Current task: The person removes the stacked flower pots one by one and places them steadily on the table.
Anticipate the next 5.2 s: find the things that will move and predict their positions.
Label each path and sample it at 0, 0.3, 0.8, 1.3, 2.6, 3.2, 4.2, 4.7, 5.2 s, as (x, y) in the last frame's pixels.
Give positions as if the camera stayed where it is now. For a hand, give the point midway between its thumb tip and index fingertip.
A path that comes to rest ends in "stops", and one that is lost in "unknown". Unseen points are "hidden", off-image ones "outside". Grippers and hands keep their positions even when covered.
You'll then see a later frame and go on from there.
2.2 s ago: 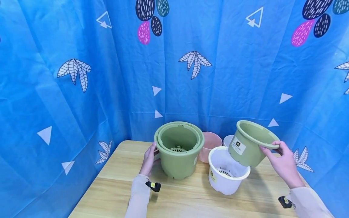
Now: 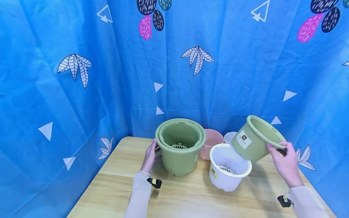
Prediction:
small green flower pot with label: (257, 140) (258, 139) (265, 137) (272, 140) (282, 152) (283, 164) (266, 170) (258, 169) (259, 167)
white flower pot with yellow label: (229, 169) (229, 169) (229, 169) (229, 169) (229, 169) (229, 169) (227, 168) (221, 168) (218, 169)
right hand: (270, 147) (272, 147) (279, 146) (283, 150) (294, 166) (292, 176) (273, 182) (265, 180) (268, 166)

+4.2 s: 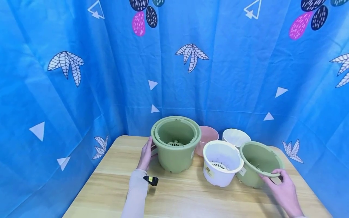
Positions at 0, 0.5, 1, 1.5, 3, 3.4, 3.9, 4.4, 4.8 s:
small green flower pot with label: (258, 165) (252, 163) stops
white flower pot with yellow label: (222, 164) (215, 164) (213, 166) stops
left hand: (151, 138) (155, 139) stops
right hand: (265, 176) (258, 174) (261, 161) (227, 139) (185, 143) (184, 142) (186, 143) (188, 141) (186, 139)

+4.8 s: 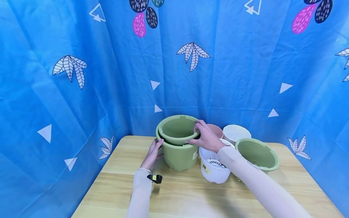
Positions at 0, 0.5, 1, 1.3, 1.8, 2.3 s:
right hand: (189, 138) (189, 127) (187, 126) (186, 132) (187, 128) (191, 122)

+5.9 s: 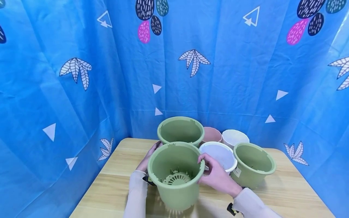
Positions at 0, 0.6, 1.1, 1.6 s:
medium green flower pot: (177, 175) (174, 168) (176, 170) (179, 177)
right hand: (194, 172) (188, 171) (192, 174) (191, 179)

